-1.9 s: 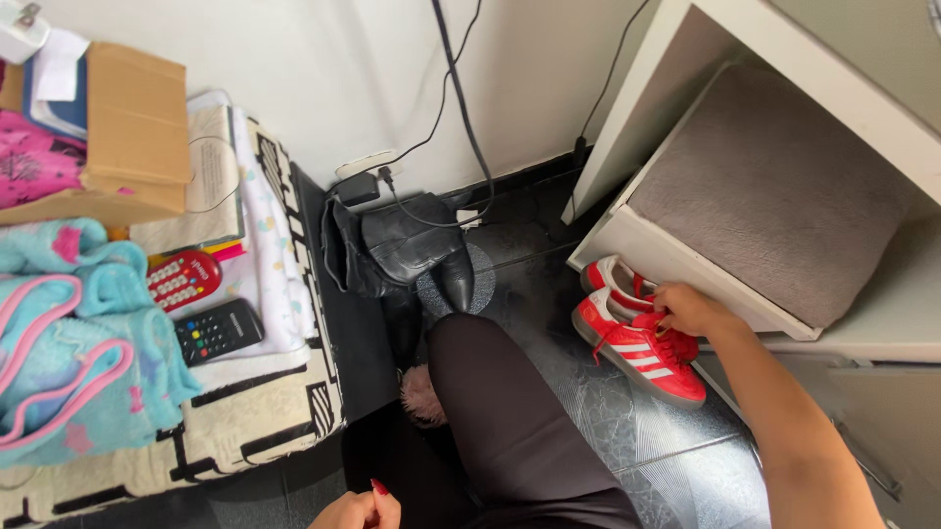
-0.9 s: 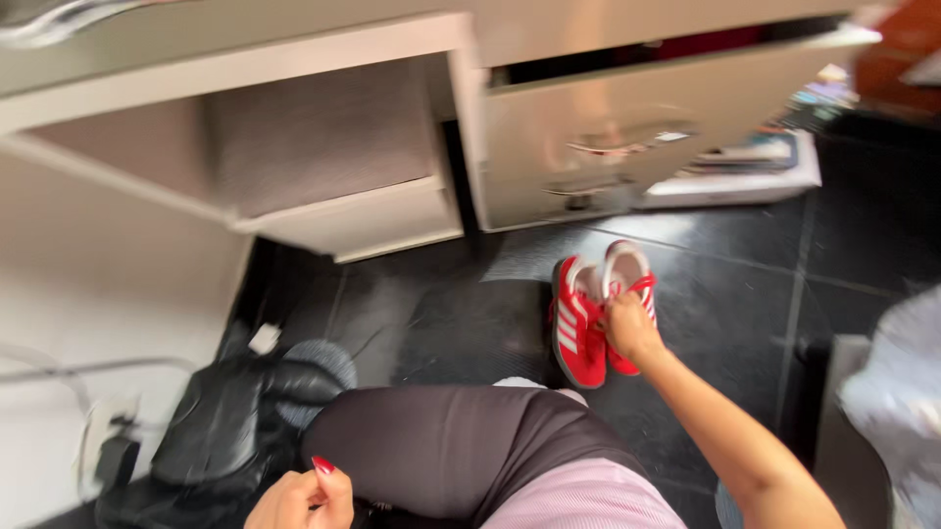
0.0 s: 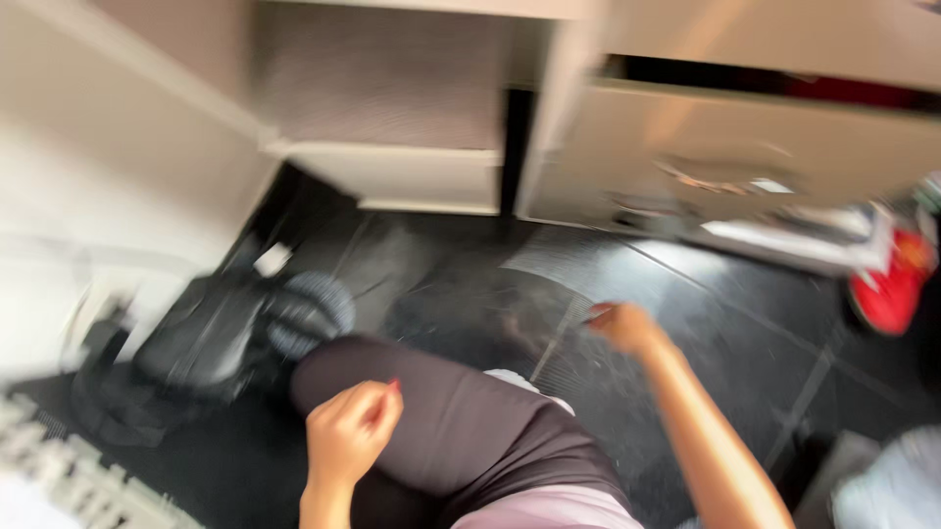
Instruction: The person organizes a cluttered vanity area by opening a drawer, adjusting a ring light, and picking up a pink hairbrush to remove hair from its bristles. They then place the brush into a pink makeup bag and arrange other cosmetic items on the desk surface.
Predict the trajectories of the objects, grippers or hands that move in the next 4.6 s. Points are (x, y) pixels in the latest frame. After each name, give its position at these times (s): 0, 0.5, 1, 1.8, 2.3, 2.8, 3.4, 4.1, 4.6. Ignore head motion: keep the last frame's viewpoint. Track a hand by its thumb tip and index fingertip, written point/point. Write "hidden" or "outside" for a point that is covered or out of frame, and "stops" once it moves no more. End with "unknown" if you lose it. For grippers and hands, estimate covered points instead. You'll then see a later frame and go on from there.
pair of black boots: (198, 345) (198, 345) (156, 312) (161, 347) (185, 351) (252, 300) (245, 192) (17, 346) (17, 346)
fluffy pink headband: (381, 393) (381, 393) (381, 393) (381, 393) (381, 393) (381, 393) (381, 393) (371, 370) (401, 387)
left hand: (393, 387)/(387, 402) outside (69, 527)/outside (76, 525)/outside (81, 527)/outside (76, 528)/outside outside outside outside
right hand: (603, 329)/(589, 325) (292, 330)/(261, 302) (232, 309)/(192, 282) (157, 346)/(195, 297) (234, 308)/(236, 288) (305, 235)/(288, 217) (262, 120)/(258, 80) (381, 388)/(366, 377) (395, 416)/(386, 401)

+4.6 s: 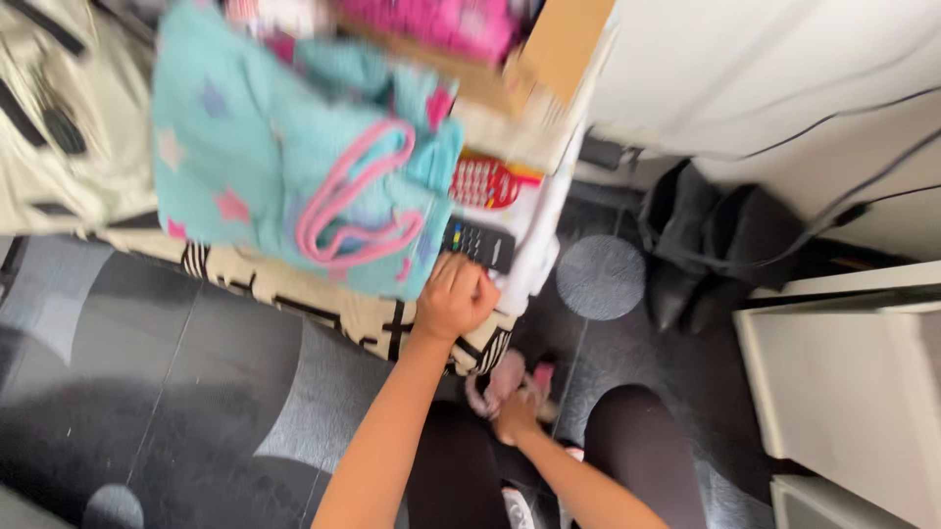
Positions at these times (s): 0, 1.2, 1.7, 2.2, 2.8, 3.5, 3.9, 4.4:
left hand: (479, 268)/(474, 277) outside outside outside outside outside outside outside

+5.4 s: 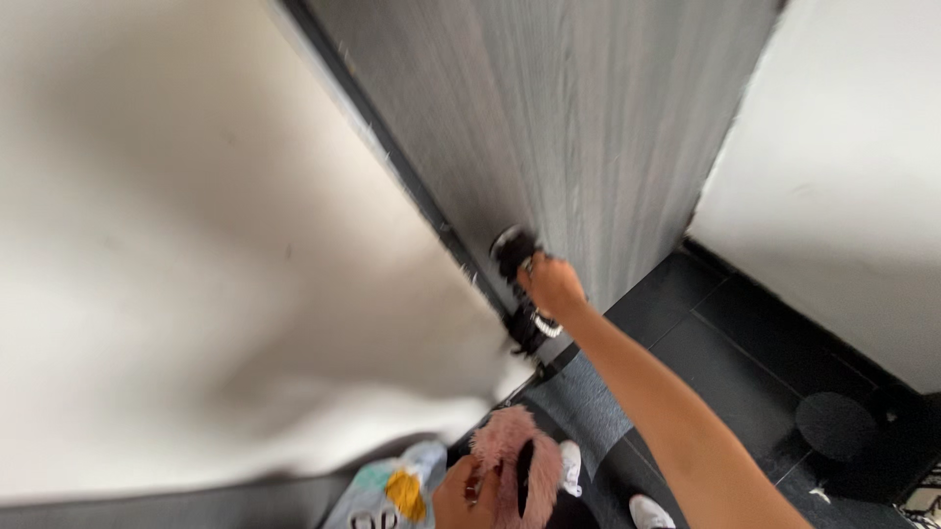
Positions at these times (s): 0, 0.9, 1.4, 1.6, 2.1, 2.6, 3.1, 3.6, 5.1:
fluffy pink headband: (518, 463) (517, 330) (450, 250) (450, 250) hidden hidden hidden hidden hidden
gray wood-grain door: (573, 147) (772, 271) (737, 245) (681, 223) (443, 216) (480, 257) (480, 257) hidden hidden
left hand: (490, 471)/(478, 454) (513, 321)/(497, 316) (509, 452)/(503, 454) outside/(521, 523) (500, 494)/(507, 480) outside outside outside unknown
right hand: (528, 280)/(524, 272) (652, 457)/(655, 443) (616, 447)/(625, 434) (616, 440)/(626, 411) (513, 472)/(545, 403) outside outside outside unknown

